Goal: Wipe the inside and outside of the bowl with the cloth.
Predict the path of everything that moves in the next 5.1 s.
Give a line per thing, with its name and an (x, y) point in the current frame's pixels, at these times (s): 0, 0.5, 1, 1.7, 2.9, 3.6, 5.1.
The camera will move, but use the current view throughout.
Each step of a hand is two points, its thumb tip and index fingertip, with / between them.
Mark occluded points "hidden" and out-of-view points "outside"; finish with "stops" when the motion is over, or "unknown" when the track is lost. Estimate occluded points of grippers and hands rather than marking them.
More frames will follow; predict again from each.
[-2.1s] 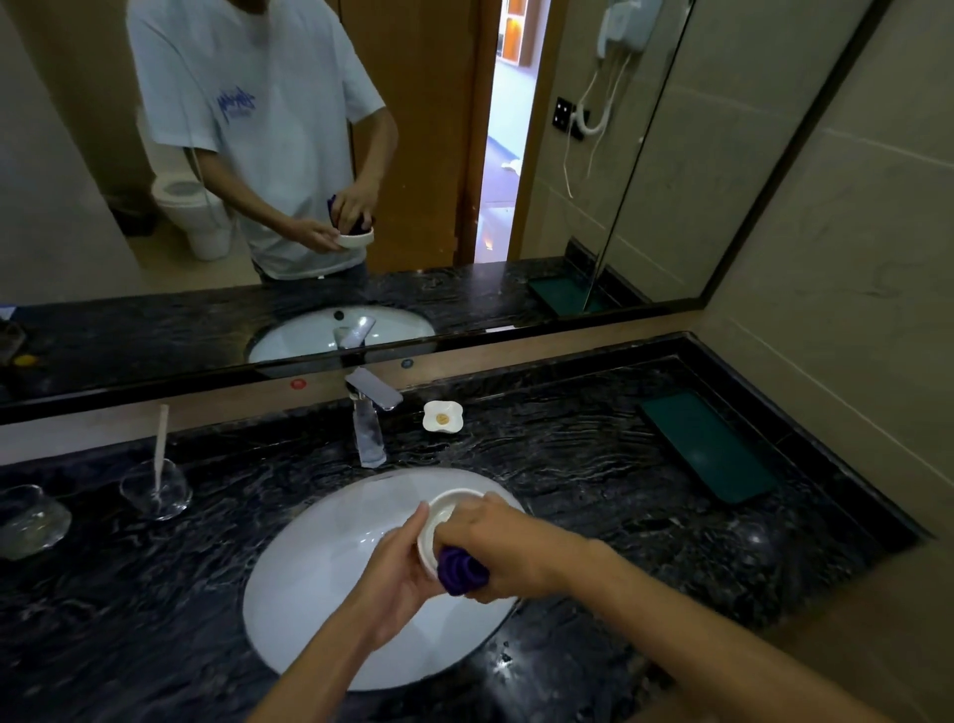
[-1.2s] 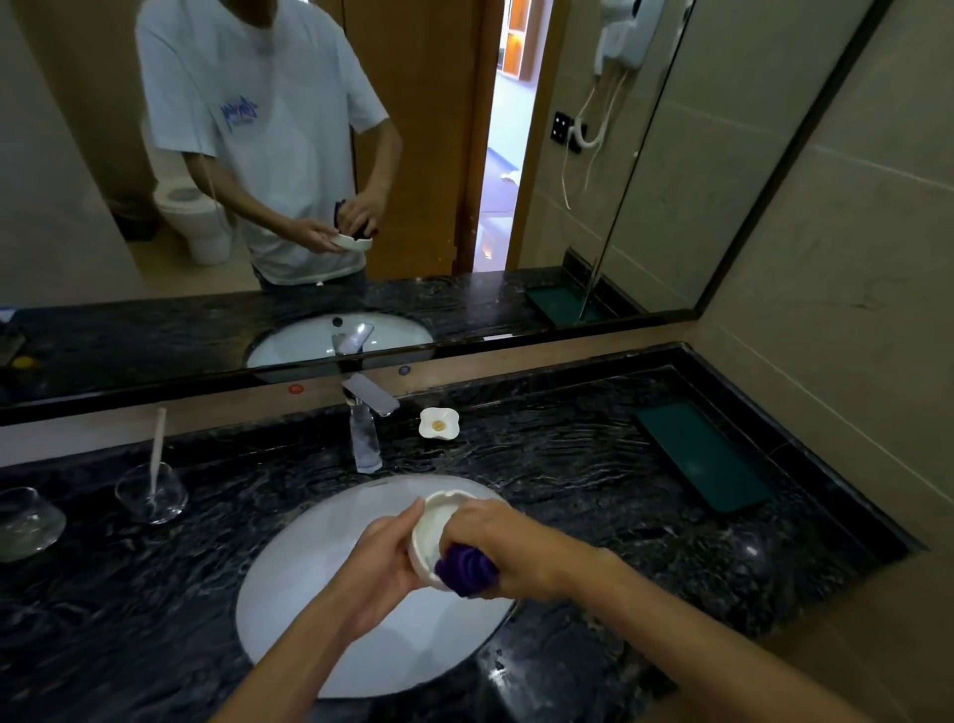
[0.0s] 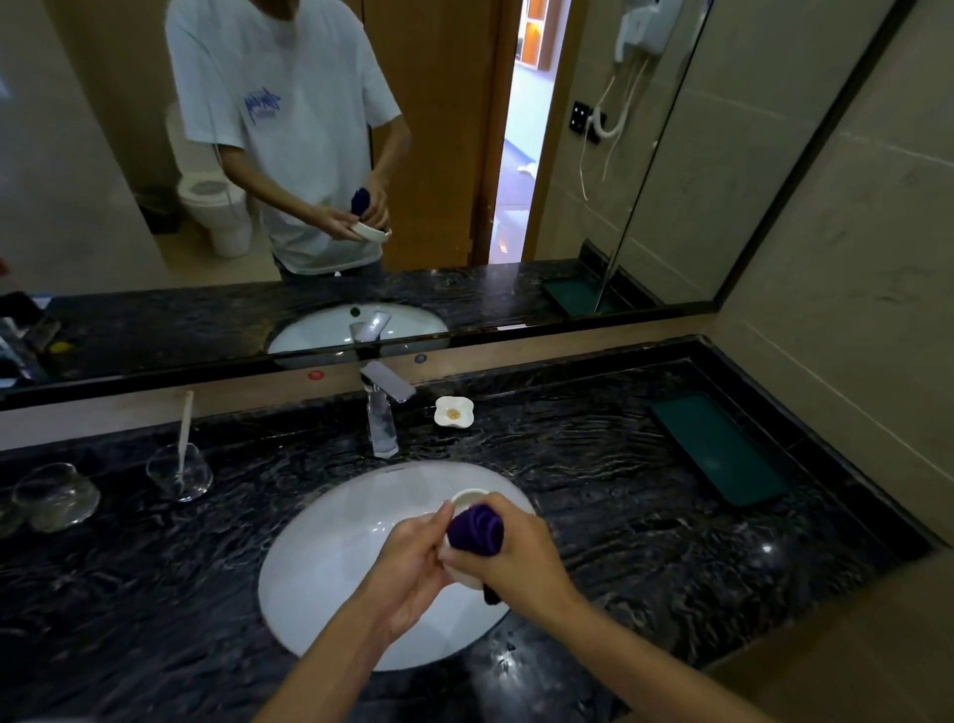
small white bowl: (470, 538) (471, 562) (487, 573) (477, 554) (489, 543) (486, 555) (503, 557)
purple cloth: (475, 532) (470, 553) (518, 592) (534, 491) (497, 481) (512, 506) (507, 495)
left hand: (454, 504)/(486, 520) (457, 507)/(489, 518) (476, 520)/(503, 545) (452, 508)/(477, 520) (460, 517)/(477, 537) (449, 526)/(470, 551) (481, 533)/(490, 563)
right hand: (436, 561)/(453, 516) (484, 554)/(463, 532) (502, 602)/(499, 567) (520, 489)/(520, 470) (488, 505)/(478, 472) (507, 528)/(501, 485) (494, 509)/(491, 479)

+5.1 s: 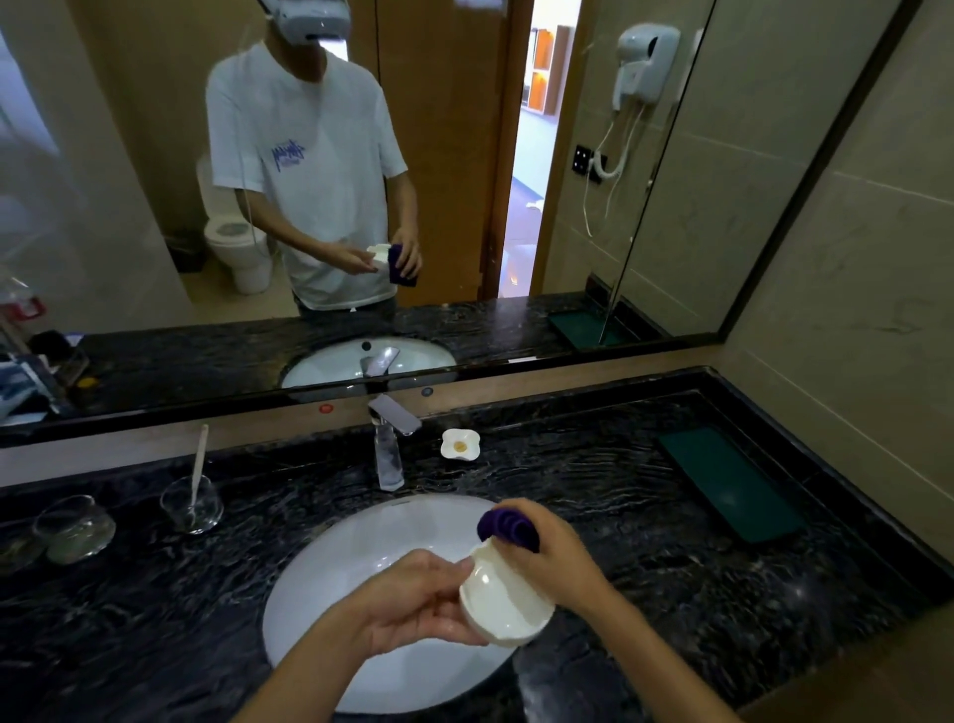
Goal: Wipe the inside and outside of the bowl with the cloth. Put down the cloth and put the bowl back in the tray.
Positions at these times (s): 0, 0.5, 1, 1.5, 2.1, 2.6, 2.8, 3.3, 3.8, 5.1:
small white bowl: (504, 593) (508, 577) (506, 588) (485, 576) (483, 565) (468, 554) (474, 548) (497, 530) (491, 538) (570, 516)
purple cloth: (508, 529) (550, 576) (512, 645) (541, 606) (538, 606) (585, 590) (621, 561) (630, 480) (626, 518) (632, 512)
left hand: (481, 568)/(490, 599) (472, 557)/(483, 581) (476, 573)/(486, 593) (440, 582)/(468, 592) (435, 573)/(462, 579) (438, 570)/(454, 579) (453, 568)/(464, 569) (483, 550)/(488, 544) (480, 560)/(485, 559) (550, 524)/(557, 518)
right hand: (495, 543)/(493, 512) (545, 544)/(515, 541) (530, 581)/(485, 587) (552, 568)/(513, 573) (560, 568)/(517, 574) (595, 581)/(578, 569) (626, 548)/(613, 542) (633, 482)/(628, 473) (622, 551)/(622, 510) (608, 520)/(597, 498)

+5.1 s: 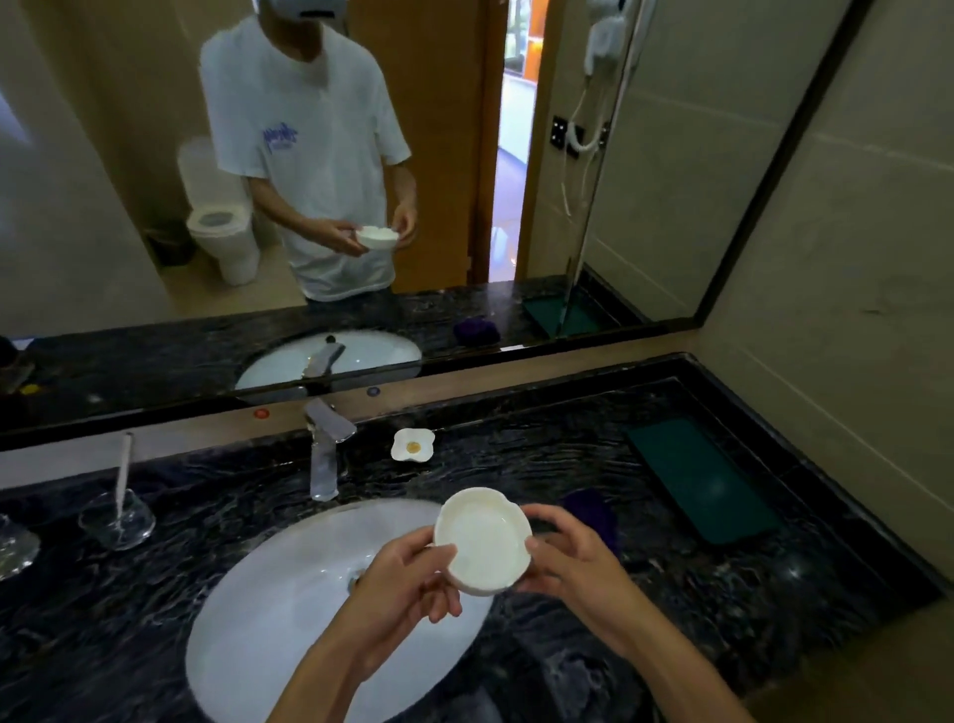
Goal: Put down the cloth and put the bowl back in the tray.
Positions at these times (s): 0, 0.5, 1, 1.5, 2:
small white bowl: (483, 540) (636, 525) (704, 471) (704, 464) (699, 471)
left hand: (458, 550)/(471, 540) (611, 526)/(619, 497) (681, 489)/(694, 451) (691, 479)/(682, 455) (689, 489)/(677, 469)
right hand: (523, 544)/(516, 518) (678, 535)/(669, 509) (735, 477)/(725, 460) (734, 467)/(723, 455) (730, 472)/(715, 459)

